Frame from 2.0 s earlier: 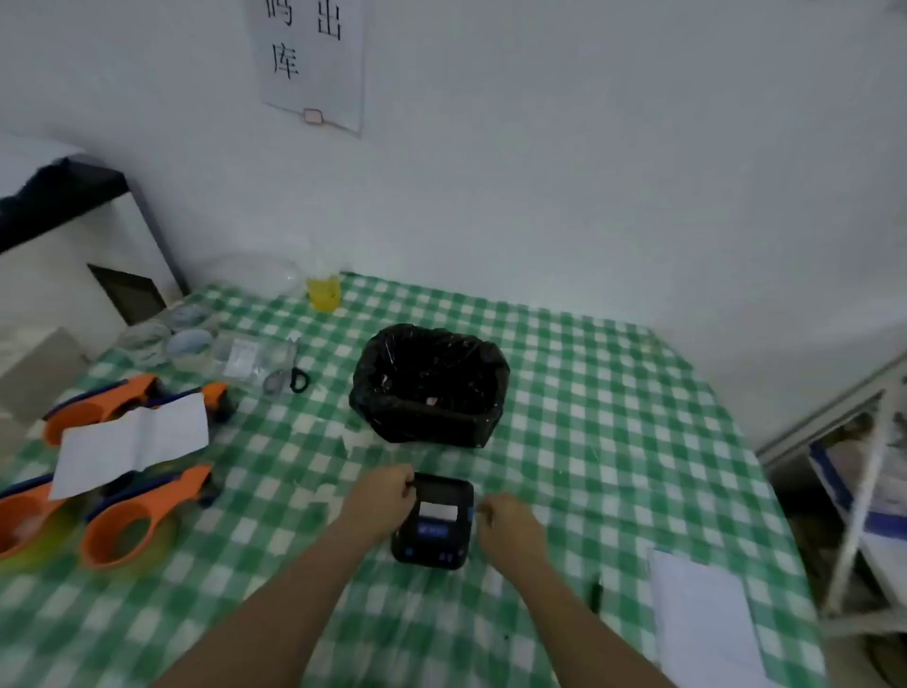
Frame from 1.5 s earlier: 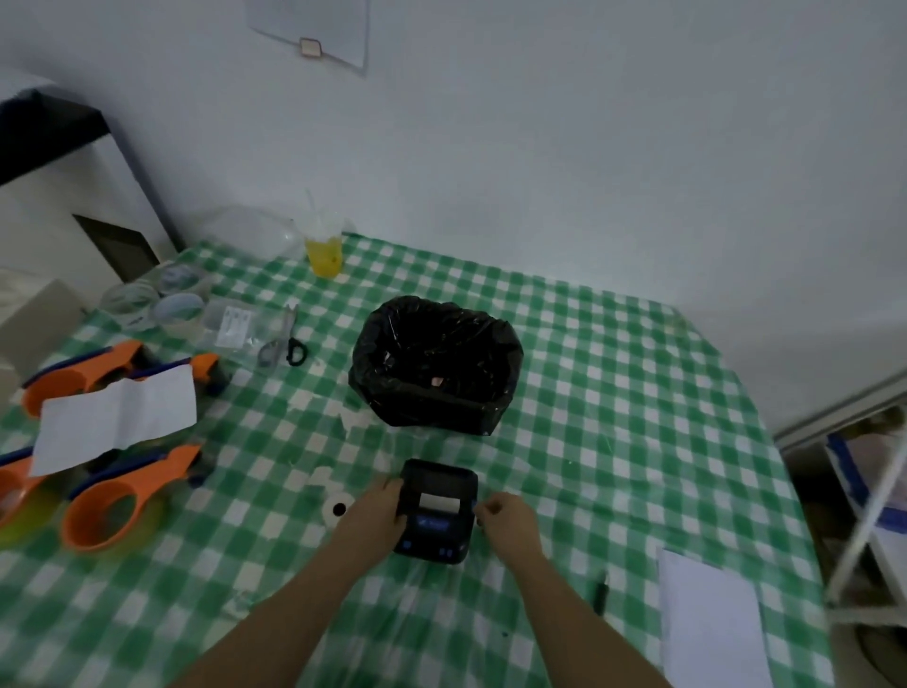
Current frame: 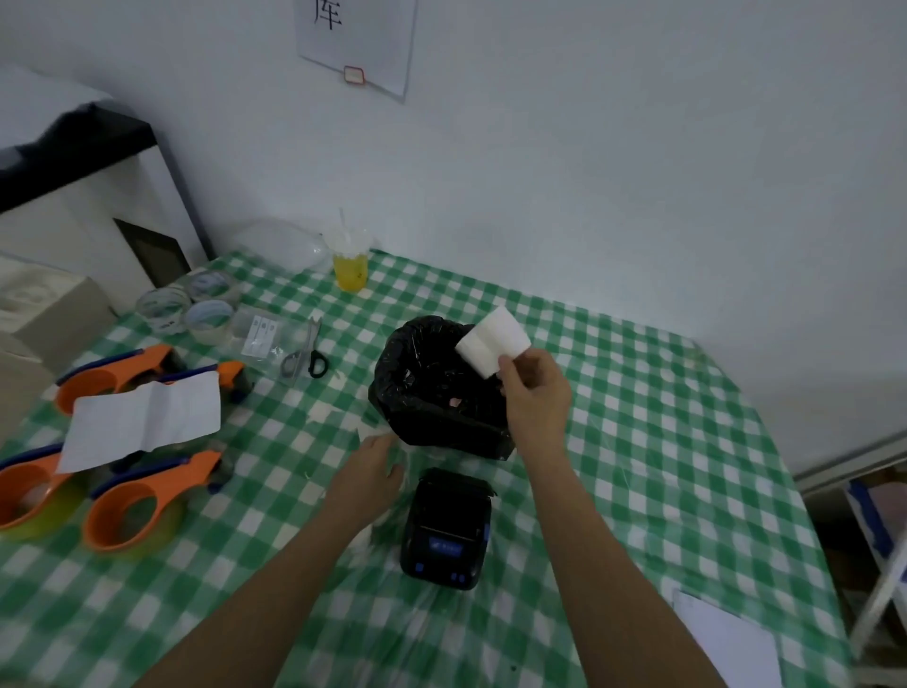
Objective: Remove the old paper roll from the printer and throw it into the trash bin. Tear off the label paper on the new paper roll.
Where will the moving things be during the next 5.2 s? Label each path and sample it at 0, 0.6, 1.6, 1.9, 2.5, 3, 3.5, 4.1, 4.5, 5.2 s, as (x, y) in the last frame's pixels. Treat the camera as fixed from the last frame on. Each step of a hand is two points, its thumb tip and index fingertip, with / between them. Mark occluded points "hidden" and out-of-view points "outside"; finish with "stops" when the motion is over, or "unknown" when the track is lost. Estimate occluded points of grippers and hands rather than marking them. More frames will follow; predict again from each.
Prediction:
small used white paper roll: (492, 342) (456, 392) stops
full white paper roll: hidden (348, 510) (456, 451) (460, 446) (462, 447) (463, 453) (465, 457) (467, 456) (473, 434) (480, 430)
small red-bordered label sticker: hidden hidden (460, 427) (464, 419) (469, 425) (469, 427) (477, 428) (492, 425) (489, 412) (478, 411)
left hand: (399, 462)/(395, 430) (365, 549)/(367, 502) (449, 411)/(458, 432) (462, 402)/(466, 427) (468, 400)/(462, 420) (471, 408)/(468, 425) (469, 417)/(469, 437) (474, 420)/(470, 430) (479, 407)/(478, 410) (476, 409)/(485, 402)
right hand: (506, 360)/(506, 364) (452, 443)/(444, 432) (470, 436)/(458, 425) (462, 438)/(462, 426) (474, 440)/(468, 428) (481, 437)/(472, 432) (496, 433)/(486, 434) (507, 430)/(501, 430) (507, 404)/(491, 400) (491, 406)/(485, 411)

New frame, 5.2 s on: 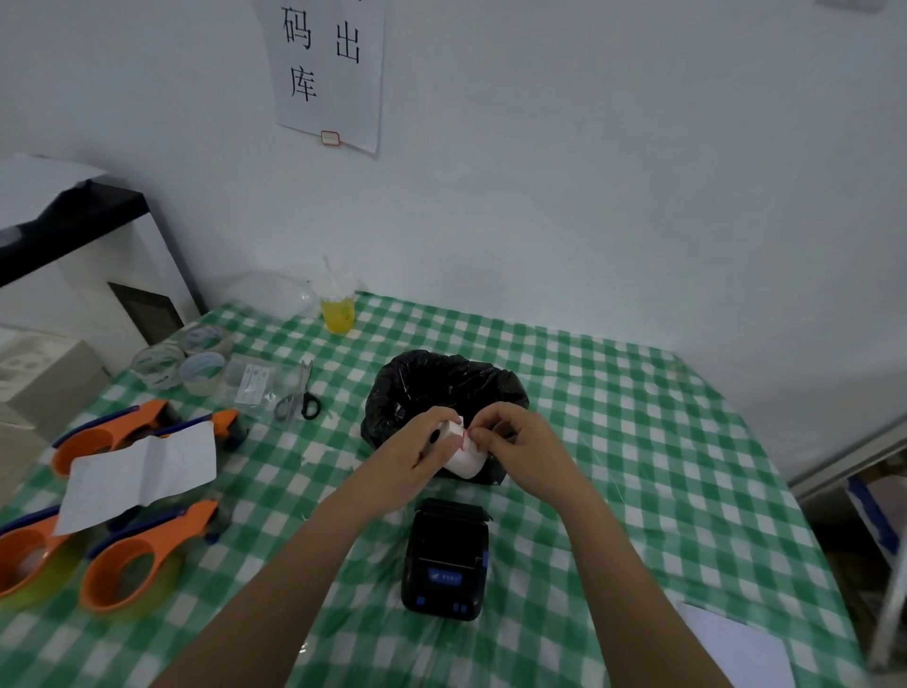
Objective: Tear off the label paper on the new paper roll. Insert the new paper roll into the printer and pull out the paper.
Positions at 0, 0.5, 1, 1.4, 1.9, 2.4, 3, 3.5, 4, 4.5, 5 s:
full white paper roll: (462, 452) (441, 443) (417, 426) (439, 442) (451, 458) (446, 494) (462, 527) (454, 544) (447, 537) stops
small red-bordered label sticker: (465, 437) (505, 405) (486, 434) stops
left hand: (459, 434)/(467, 426) (435, 425)/(442, 425) (412, 408)/(416, 409) (429, 418)/(442, 425) (467, 488)/(445, 430) (442, 489)/(461, 466) (417, 482)/(419, 481) (437, 506)/(446, 489) (439, 492)/(439, 481) stops
right hand: (473, 430)/(467, 435) (517, 399)/(508, 399) (484, 385)/(482, 390) (443, 445)/(437, 424) (468, 456)/(468, 462) (452, 511)/(445, 450) (454, 538)/(465, 503) (448, 572)/(456, 542) (455, 541)/(449, 515) (449, 562)/(448, 561) (448, 567)/(449, 570)

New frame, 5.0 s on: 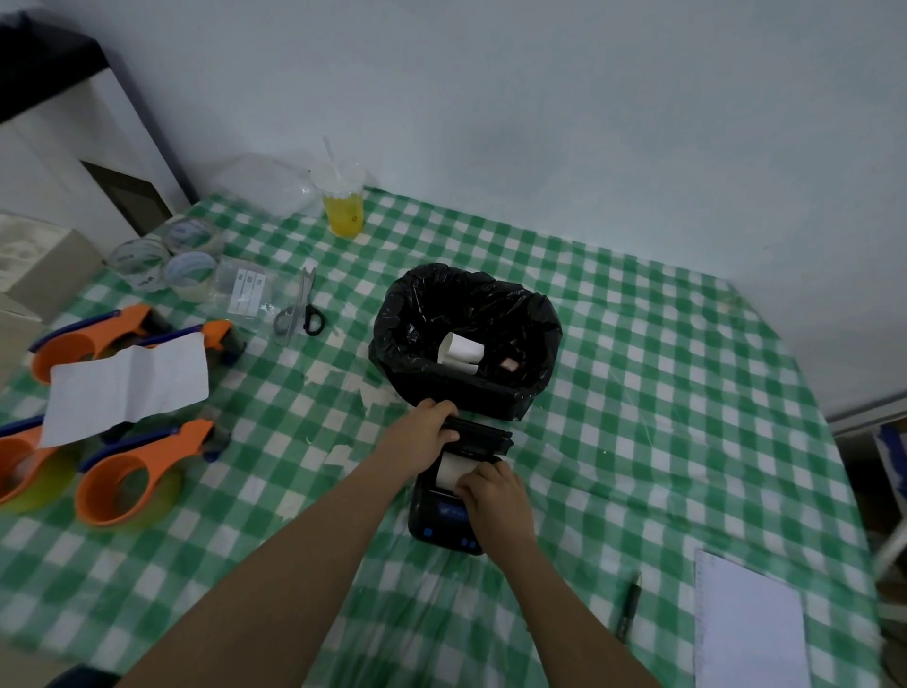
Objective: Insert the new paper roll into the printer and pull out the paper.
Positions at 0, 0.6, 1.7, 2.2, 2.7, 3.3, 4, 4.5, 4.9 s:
full white paper roll: (458, 472) (457, 473) (463, 490) stops
left hand: (453, 431)/(453, 417) (454, 432)/(453, 418) (435, 471)/(437, 467) (435, 470)/(429, 460) (415, 490)/(423, 476) (428, 533)/(418, 466) stops
right hand: (460, 503)/(461, 507) (466, 522)/(465, 515) (495, 470)/(503, 479) (492, 486)/(512, 487) (506, 511)/(506, 518) (505, 541)/(499, 525) (508, 549)/(503, 530) stops

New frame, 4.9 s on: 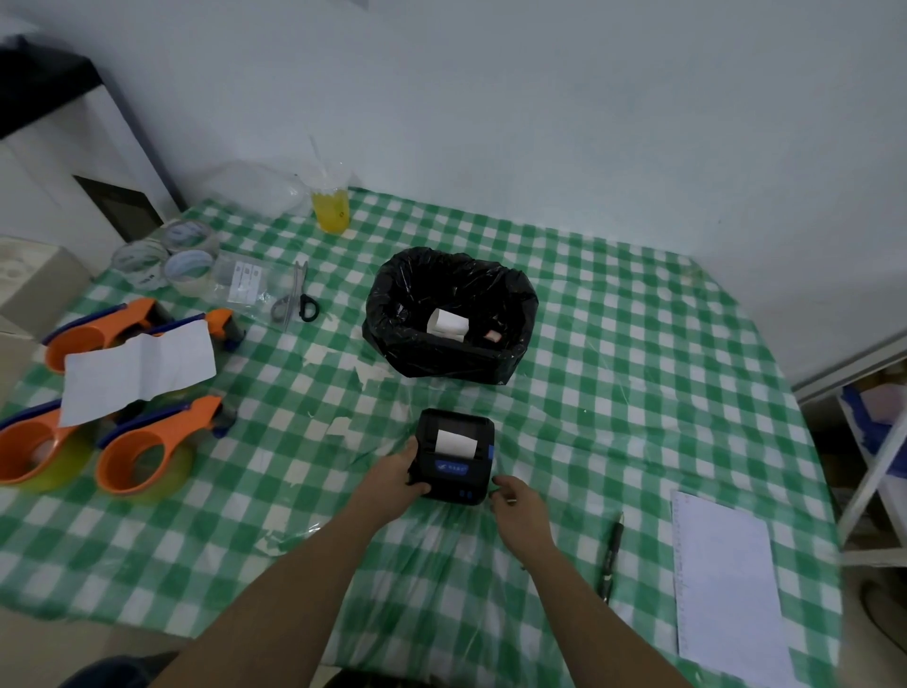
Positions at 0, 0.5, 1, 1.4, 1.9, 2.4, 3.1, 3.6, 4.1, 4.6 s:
left hand: (427, 484)/(415, 431) (426, 484)/(412, 432) (427, 488)/(415, 432) (427, 489)/(420, 431) (410, 485)/(421, 456) (414, 488)/(422, 457) (416, 484)/(423, 451) (414, 488)/(423, 456) (413, 481)/(424, 446) (412, 470)/(422, 449)
right hand: (498, 495)/(494, 480) (498, 495)/(493, 478) (495, 497)/(495, 478) (495, 496)/(495, 476) (473, 492)/(485, 486) (473, 491)/(485, 492) (472, 494)/(486, 499) (471, 493)/(484, 497) (477, 480)/(495, 473) (486, 466)/(494, 461)

